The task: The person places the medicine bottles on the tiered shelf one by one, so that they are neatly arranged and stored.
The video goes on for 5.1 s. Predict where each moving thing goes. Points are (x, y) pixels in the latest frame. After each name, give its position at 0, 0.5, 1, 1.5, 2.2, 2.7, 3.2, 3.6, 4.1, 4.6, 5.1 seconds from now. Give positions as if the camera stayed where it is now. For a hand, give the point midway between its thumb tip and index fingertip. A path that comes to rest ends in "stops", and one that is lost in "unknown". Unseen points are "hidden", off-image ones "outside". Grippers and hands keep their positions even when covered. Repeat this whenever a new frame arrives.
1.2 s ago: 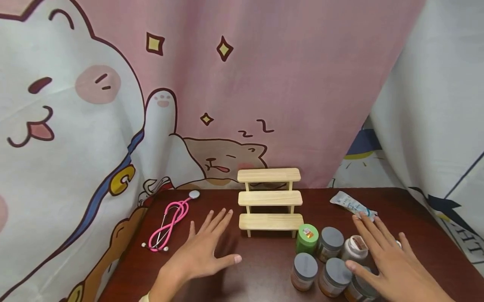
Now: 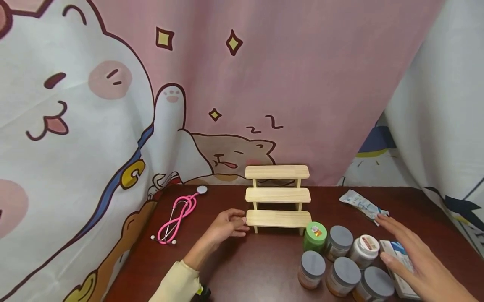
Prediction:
small white medicine bottle: (364, 250) (364, 250) (364, 250) (364, 250) (369, 237) (355, 202) (333, 178) (310, 166) (283, 156) (268, 157) (262, 160)
right hand: (384, 232) (383, 236) (376, 242) (375, 246) (381, 228) (370, 195) (345, 172) (320, 159) (295, 151) (278, 150) (270, 152)

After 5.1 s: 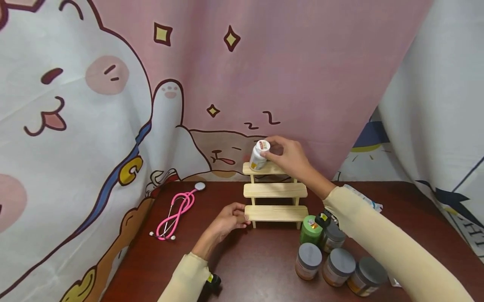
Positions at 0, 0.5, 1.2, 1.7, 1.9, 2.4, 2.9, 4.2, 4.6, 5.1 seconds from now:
gray-lidded medicine jar: (334, 238) (334, 238) (334, 238) (334, 238) (334, 238) (334, 238) (334, 238) (333, 233) (336, 229) (337, 200)
right hand: (267, 148) (264, 145) (260, 144) (263, 146) (267, 150) (294, 172) (330, 196) (339, 229) (342, 223) (348, 194)

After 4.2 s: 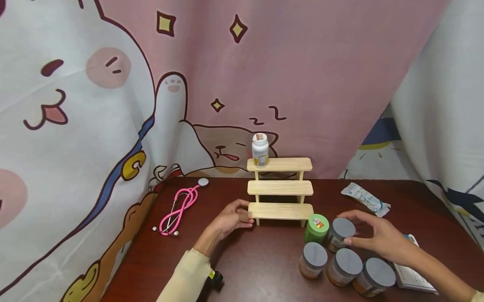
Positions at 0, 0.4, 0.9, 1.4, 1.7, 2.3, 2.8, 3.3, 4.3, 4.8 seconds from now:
gray-lidded medicine jar: (340, 234) (344, 230) (346, 200) (328, 168) (311, 159) (290, 149) (285, 149) stops
right hand: (346, 229) (349, 223) (356, 194) (338, 160) (320, 149) (297, 139) (291, 139) (286, 138) (310, 160) (323, 191)

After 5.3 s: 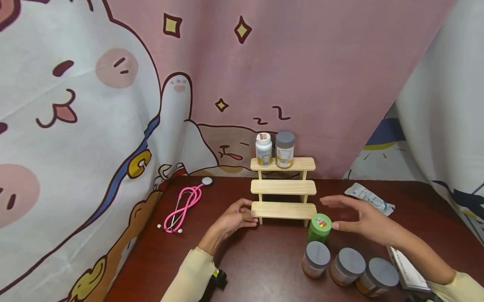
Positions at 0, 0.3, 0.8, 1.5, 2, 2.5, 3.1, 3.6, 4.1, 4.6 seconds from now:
green medicine bottle: (319, 228) (319, 228) (318, 228) (319, 226) (319, 206) (319, 178) (315, 154) (308, 148) stops
right hand: (330, 213) (330, 218) (326, 223) (325, 220) (325, 198) (327, 169) (323, 143) (315, 139) stops

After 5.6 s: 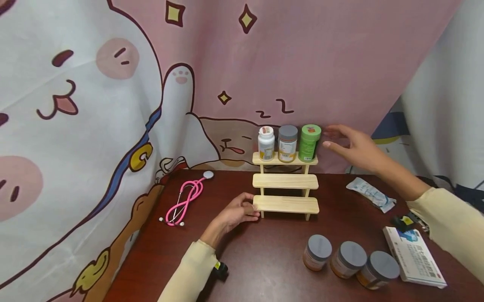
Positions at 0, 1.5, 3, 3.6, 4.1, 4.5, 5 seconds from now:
gray-lidded medicine jar: (378, 270) (378, 270) (383, 270) (377, 233) (342, 204) (312, 187) (289, 172)
right hand: (330, 137) (371, 240) (387, 258) (380, 223) (346, 196) (316, 181) (294, 165)

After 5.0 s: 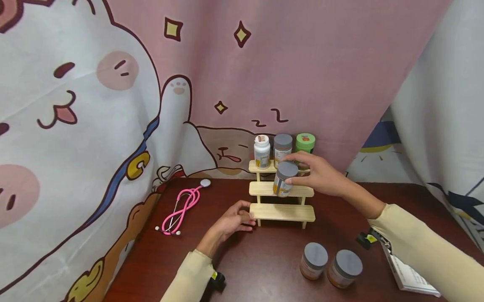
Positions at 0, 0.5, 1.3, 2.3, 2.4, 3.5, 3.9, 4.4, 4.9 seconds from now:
gray-lidded medicine jar: (284, 179) (267, 176) (262, 177) stops
right hand: (289, 171) (271, 170) (264, 169) (264, 171) (265, 172) (322, 221) (343, 241) (353, 258) (352, 263)

